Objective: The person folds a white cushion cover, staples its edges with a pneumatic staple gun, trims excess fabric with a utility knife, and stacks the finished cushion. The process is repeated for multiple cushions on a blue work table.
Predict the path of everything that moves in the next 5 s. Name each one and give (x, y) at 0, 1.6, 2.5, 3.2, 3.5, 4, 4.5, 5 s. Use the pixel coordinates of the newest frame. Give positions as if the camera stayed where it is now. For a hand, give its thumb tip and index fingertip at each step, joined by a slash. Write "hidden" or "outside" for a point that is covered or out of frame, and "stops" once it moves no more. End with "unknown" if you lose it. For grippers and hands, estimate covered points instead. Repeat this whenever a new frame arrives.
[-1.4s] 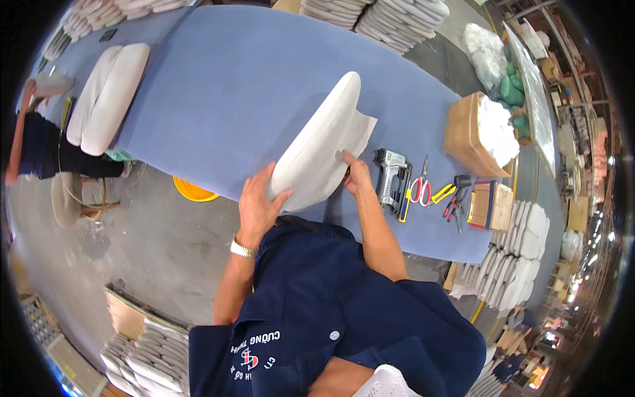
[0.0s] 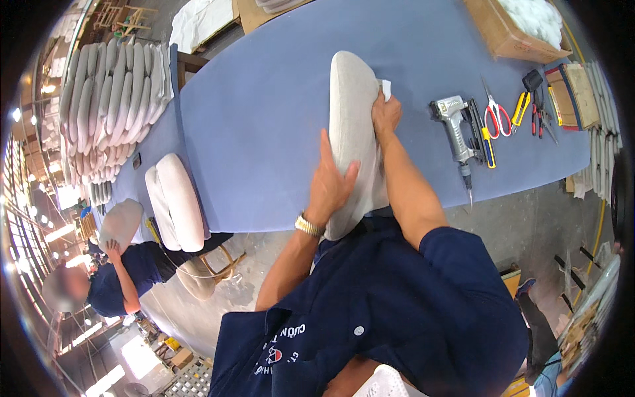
white fabric-covered cushion: (355, 144) (311, 177) (287, 187) (283, 183) (282, 172) (275, 162) (276, 154) (290, 164)
left hand: (357, 167)/(322, 136) (294, 206)/(309, 199) (305, 222)/(289, 215) (299, 219)/(279, 212) (294, 217)/(273, 208) (283, 218)/(271, 199) (276, 209)/(263, 198) (284, 214)/(269, 203)
right hand: (379, 91)/(381, 95) (301, 210)/(326, 224) (278, 209)/(299, 220) (274, 214)/(297, 219) (282, 208)/(298, 211) (279, 206)/(292, 209) (278, 208)/(282, 210) (348, 181)/(347, 176)

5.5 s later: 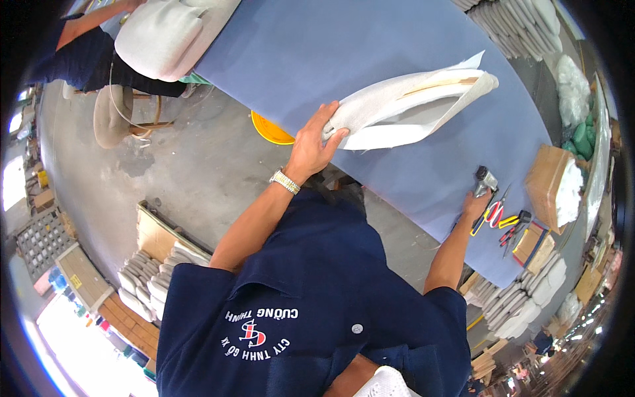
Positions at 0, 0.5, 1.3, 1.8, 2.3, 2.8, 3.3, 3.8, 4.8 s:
white fabric-covered cushion: (407, 105) (404, 114) (399, 113) (401, 101) (401, 95) (400, 99) (401, 99) (407, 121) (405, 131)
silver pneumatic staple gun: (482, 189) (427, 198) (370, 174) (359, 150) (352, 152) (350, 153) (357, 159) (459, 194) (473, 206)
left hand: (346, 131)/(335, 104) (357, 144)/(345, 112) (348, 155)/(348, 115) (338, 139)/(333, 99) (330, 127)/(332, 101) (329, 136)/(331, 106) (333, 131)/(332, 102) (339, 151)/(335, 121) (336, 173)/(331, 151)
right hand: (472, 190)/(490, 187) (418, 199)/(427, 192) (362, 189)/(372, 173) (350, 166)/(360, 146) (343, 163)/(354, 149) (343, 168)/(351, 147) (349, 171)/(363, 157) (449, 200)/(462, 193) (454, 146)/(448, 144)

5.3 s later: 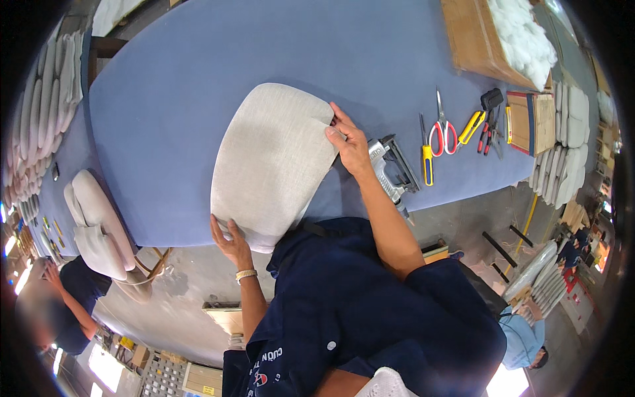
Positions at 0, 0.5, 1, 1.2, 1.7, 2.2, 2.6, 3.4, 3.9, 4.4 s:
white fabric-covered cushion: (274, 164) (281, 178) (308, 219) (316, 221) (320, 215) (327, 210) (325, 203) (315, 212) (315, 206) (316, 197)
silver pneumatic staple gun: (391, 171) (391, 171) (391, 171) (391, 171) (391, 171) (391, 171) (384, 165) (397, 219) (393, 212) (390, 216)
left hand: (231, 220)/(210, 215) (224, 225)/(226, 226) (275, 216)/(270, 201) (325, 179)/(320, 150) (341, 190)/(327, 149) (344, 189)/(332, 149) (355, 189)/(342, 152) (352, 189)/(342, 154) (348, 196)/(345, 151) (347, 197)/(345, 150)
right hand: (325, 130)/(322, 130) (331, 147)/(336, 152) (344, 192)/(357, 195) (345, 194)/(353, 194) (342, 198)/(344, 198) (349, 192)/(346, 191) (371, 181)/(384, 160) (388, 230)/(393, 197) (383, 225)/(385, 190) (376, 222)/(378, 187)

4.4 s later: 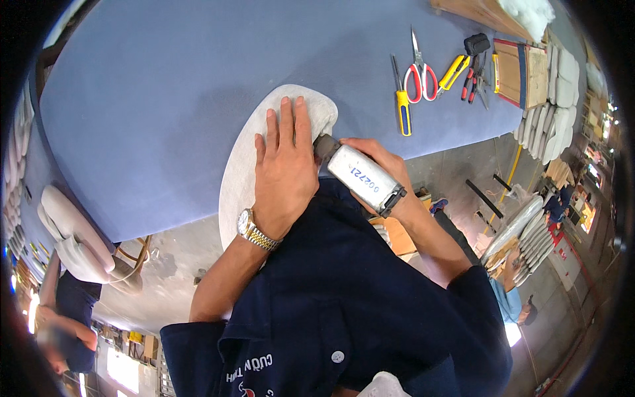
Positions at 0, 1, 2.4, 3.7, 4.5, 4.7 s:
white fabric-covered cushion: (270, 161) (270, 174) (268, 187) (266, 175) stops
silver pneumatic staple gun: (360, 176) (350, 178) (345, 176) (342, 189) (343, 198) (342, 197)
left hand: (308, 155)/(298, 100) (298, 158)/(278, 111) (277, 147)/(262, 105) (292, 172)/(265, 128) (291, 172)/(269, 125) (293, 171)/(273, 127)
right hand: (345, 183)/(343, 140) (339, 183)/(339, 146) (333, 184)/(330, 149) (333, 195)/(328, 159) (333, 206)/(328, 168) (332, 206)/(325, 169)

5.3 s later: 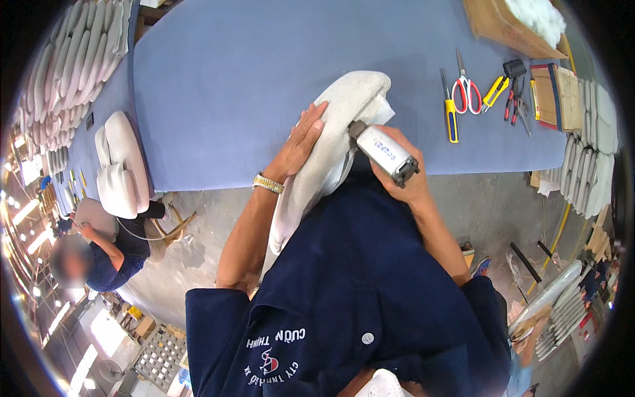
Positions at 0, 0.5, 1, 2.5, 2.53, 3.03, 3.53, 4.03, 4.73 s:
white fabric-covered cushion: (325, 154) (326, 147) (323, 139) (323, 148) (323, 148) (324, 141) (347, 112) (355, 123) (352, 113)
silver pneumatic staple gun: (383, 152) (375, 148) (379, 158) (376, 177) (376, 178) (367, 172) (383, 140) (405, 130) (403, 134)
left hand: (320, 123)/(321, 105) (336, 145)/(316, 105) (339, 152)/(316, 111) (333, 160)/(318, 117) (333, 160)/(318, 118) (330, 157)/(318, 113) (342, 128)/(337, 84) (347, 105)/(339, 84) (357, 127)/(336, 87)
right hand: (373, 163)/(373, 127) (364, 158)/(365, 119) (372, 164)/(365, 128) (368, 183)/(364, 147) (369, 184)/(364, 148) (356, 183)/(354, 146) (376, 153)/(377, 110) (393, 138)/(395, 105) (392, 145)/(392, 108)

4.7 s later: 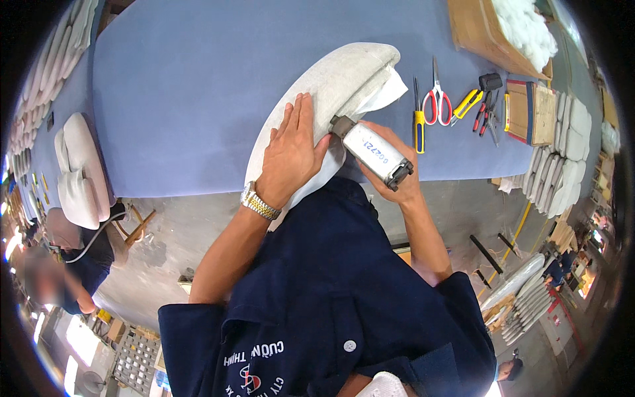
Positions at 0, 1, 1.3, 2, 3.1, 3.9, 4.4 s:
silver pneumatic staple gun: (372, 152) (368, 155) (365, 160) (362, 151) (356, 170) (352, 183) (352, 181)
left hand: (323, 138)/(303, 95) (323, 138)/(307, 94) (320, 141)/(306, 93) (312, 134)/(300, 97) (311, 153)/(295, 106) (318, 155)/(293, 107) (321, 158)/(316, 101)
right hand: (359, 162)/(363, 124) (356, 164)/(357, 129) (354, 169)/(352, 134) (351, 161)/(351, 128) (349, 178)/(345, 142) (344, 190)/(340, 152) (339, 188)/(338, 151)

